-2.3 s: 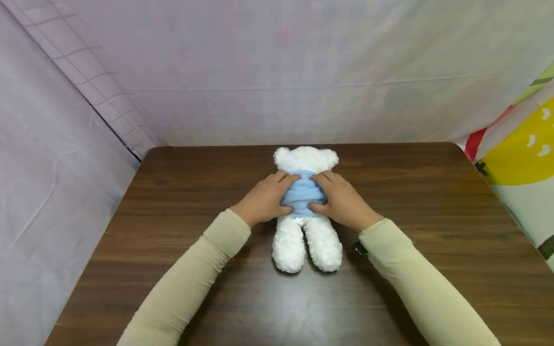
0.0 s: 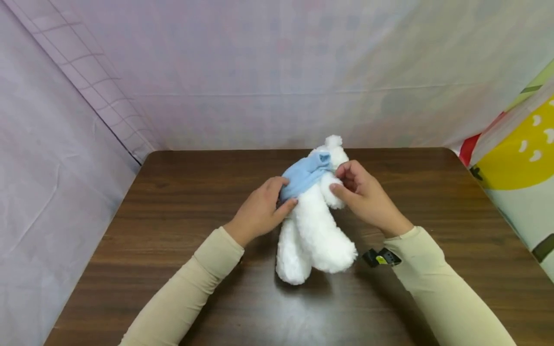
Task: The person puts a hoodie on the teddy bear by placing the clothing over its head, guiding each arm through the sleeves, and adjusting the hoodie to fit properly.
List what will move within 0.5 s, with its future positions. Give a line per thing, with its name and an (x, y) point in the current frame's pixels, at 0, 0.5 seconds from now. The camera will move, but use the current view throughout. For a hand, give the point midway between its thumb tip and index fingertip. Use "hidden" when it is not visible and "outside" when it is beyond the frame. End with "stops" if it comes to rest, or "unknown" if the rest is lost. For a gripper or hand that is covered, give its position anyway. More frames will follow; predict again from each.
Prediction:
white teddy bear: (313, 209) (318, 224)
light blue toy hoodie: (304, 175) (307, 191)
right hand: (338, 184) (327, 199)

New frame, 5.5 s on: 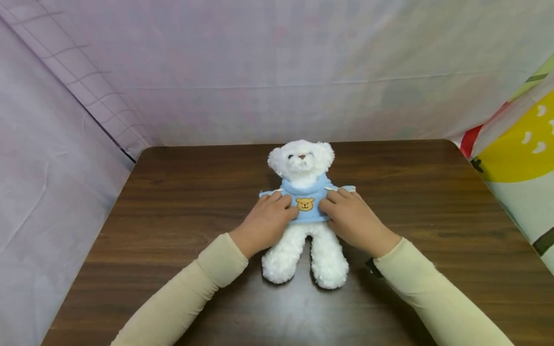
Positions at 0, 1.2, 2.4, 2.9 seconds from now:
left hand: (298, 216) (313, 215) (317, 217) (309, 217)
right hand: (333, 213) (338, 208) (344, 200) (356, 189)

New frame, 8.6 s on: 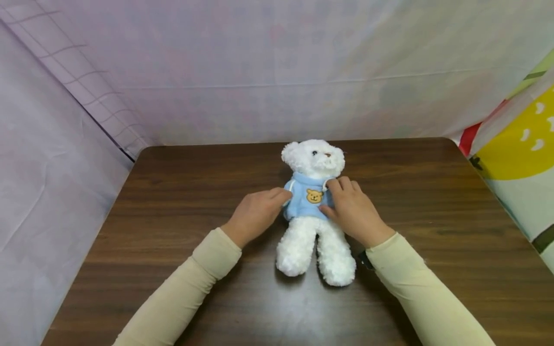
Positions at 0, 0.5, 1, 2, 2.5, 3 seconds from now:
left hand: (294, 200) (291, 200) (291, 203) (287, 199) (274, 194) (275, 197)
right hand: (331, 197) (329, 198) (328, 198) (331, 200) (355, 192) (348, 197)

